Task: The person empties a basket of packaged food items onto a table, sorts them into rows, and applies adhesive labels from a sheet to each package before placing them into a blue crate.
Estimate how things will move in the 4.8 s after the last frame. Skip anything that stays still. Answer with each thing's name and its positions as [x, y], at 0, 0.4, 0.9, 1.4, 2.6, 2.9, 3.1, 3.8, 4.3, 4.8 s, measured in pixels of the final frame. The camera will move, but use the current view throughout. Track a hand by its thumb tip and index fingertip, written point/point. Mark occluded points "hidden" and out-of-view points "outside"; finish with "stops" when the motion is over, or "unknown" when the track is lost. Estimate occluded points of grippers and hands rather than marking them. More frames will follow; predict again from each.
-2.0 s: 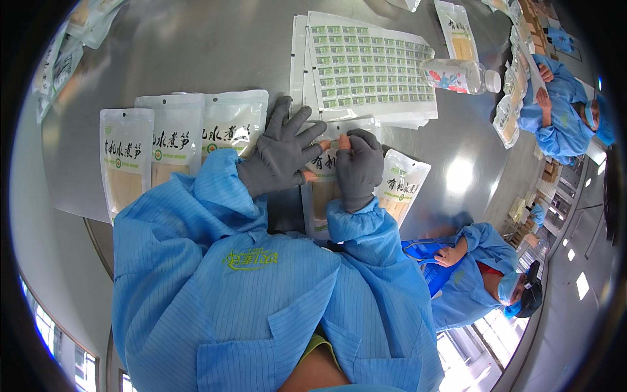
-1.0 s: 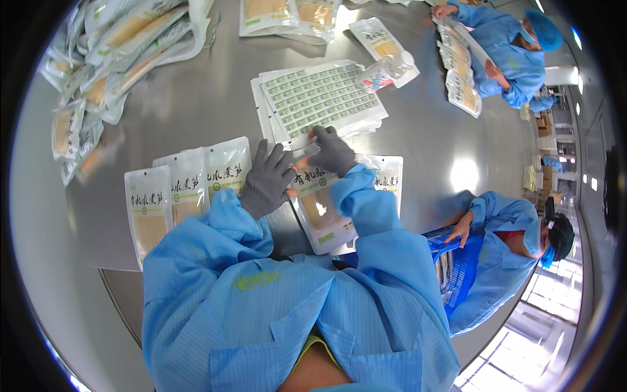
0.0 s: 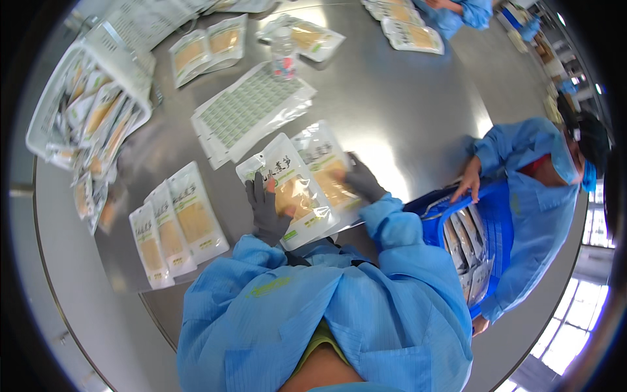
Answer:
white bamboo shoot pouch: [288, 192] [372, 204] [460, 239] [468, 253] [481, 292] hidden hidden hidden hidden hidden
white bamboo shoot pouch: [331, 174] [370, 197] [453, 237] [434, 189] [467, 242] [467, 242] [467, 242] [467, 242] hidden hidden
left hand: [293, 206]/[274, 180] [347, 222]/[342, 181] [439, 224]/[436, 220] [436, 192]/[435, 186] [335, 255]/[334, 247] [274, 246]/[259, 232] [231, 247]/[211, 229] [164, 256]/[180, 230] [100, 313]/[119, 328] [222, 181]/[209, 157]
right hand: [334, 177]/[332, 165] [361, 219]/[367, 191] [456, 260]/[446, 222] [456, 267]/[458, 256] [375, 242]/[376, 229] [300, 250]/[293, 242] [246, 193]/[241, 184] [241, 132]/[241, 130] [229, 159]/[233, 144] [255, 133]/[258, 121]

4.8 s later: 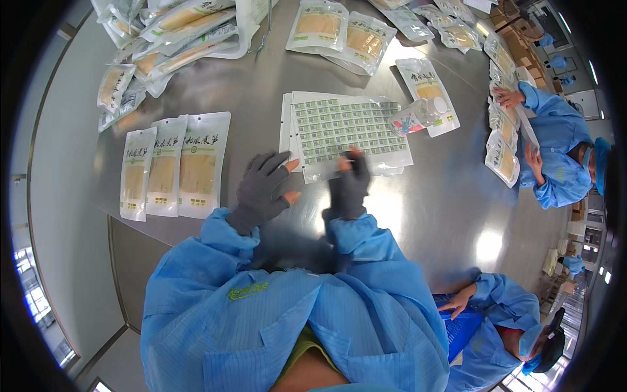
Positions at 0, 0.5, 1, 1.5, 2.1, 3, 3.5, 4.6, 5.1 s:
stack of green label sheets: [350, 132] [346, 130] [344, 127] [334, 144] [333, 145] [346, 148] [349, 152] [346, 148] [345, 147]
clear plastic bottle with white cap: [418, 116] [418, 116] [429, 125] [438, 139] [434, 136] stops
left hand: [293, 200]/[296, 166] [308, 177]/[307, 150] [306, 172]/[301, 151] [282, 180]/[281, 159] [271, 166]/[260, 158] [275, 167]/[270, 151] [274, 159]/[275, 159] [286, 164]/[277, 161] [284, 162]/[273, 151]
right hand: [341, 162]/[350, 151] [398, 125]/[428, 115] [409, 127]/[434, 120] [420, 140]/[445, 134] [385, 176]/[400, 172] [391, 180]/[398, 179] [402, 172]/[399, 170] [389, 172]/[390, 172] [388, 172]/[388, 171]

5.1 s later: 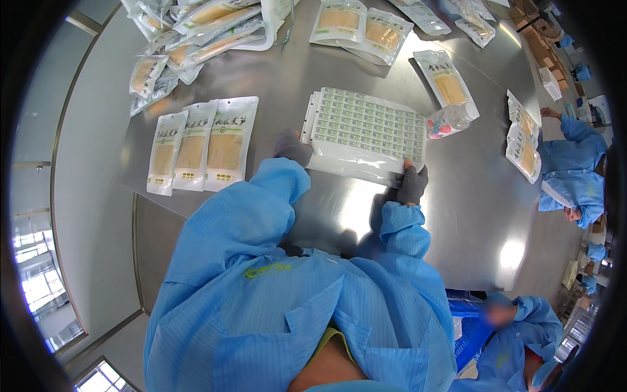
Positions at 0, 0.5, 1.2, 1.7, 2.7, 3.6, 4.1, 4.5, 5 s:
left hand: [307, 147]/[298, 137] [307, 145]/[298, 139] [308, 137]/[309, 134] [305, 134]/[308, 137] [308, 141]/[309, 138] [306, 141]/[307, 138] stops

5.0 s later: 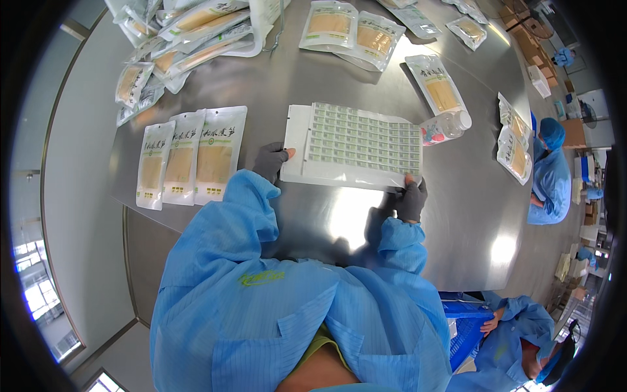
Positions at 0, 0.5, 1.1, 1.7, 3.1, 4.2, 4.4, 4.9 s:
stack of green label sheets: [358, 144] [352, 152] [353, 154] [349, 145] [332, 137] stops
clear plastic bottle with white cap: [444, 127] [444, 127] [444, 127] [444, 127] [433, 121] [379, 108] stops
left hand: [293, 150]/[295, 147] [278, 153]/[278, 145] [278, 152]/[278, 142] [279, 146]/[278, 139] [278, 149]/[276, 140] [272, 158]/[272, 154] [275, 158]/[273, 154] [277, 160]/[276, 155]
right hand: [409, 175]/[408, 169] [406, 180]/[405, 172] [409, 187]/[411, 174] [406, 174]/[405, 164] [412, 125]/[438, 116] [381, 152]/[389, 142] [358, 169]/[357, 158] [337, 173]/[337, 162]

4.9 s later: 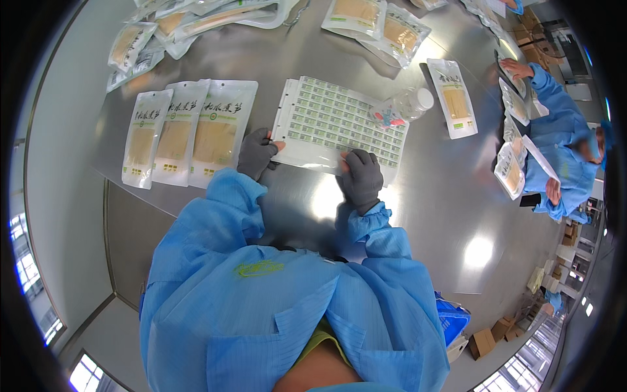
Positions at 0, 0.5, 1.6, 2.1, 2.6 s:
right hand: [344, 166]/[345, 154] [318, 163]/[313, 148] [315, 134]/[309, 115] [322, 124]/[319, 108] [331, 113]/[332, 97]

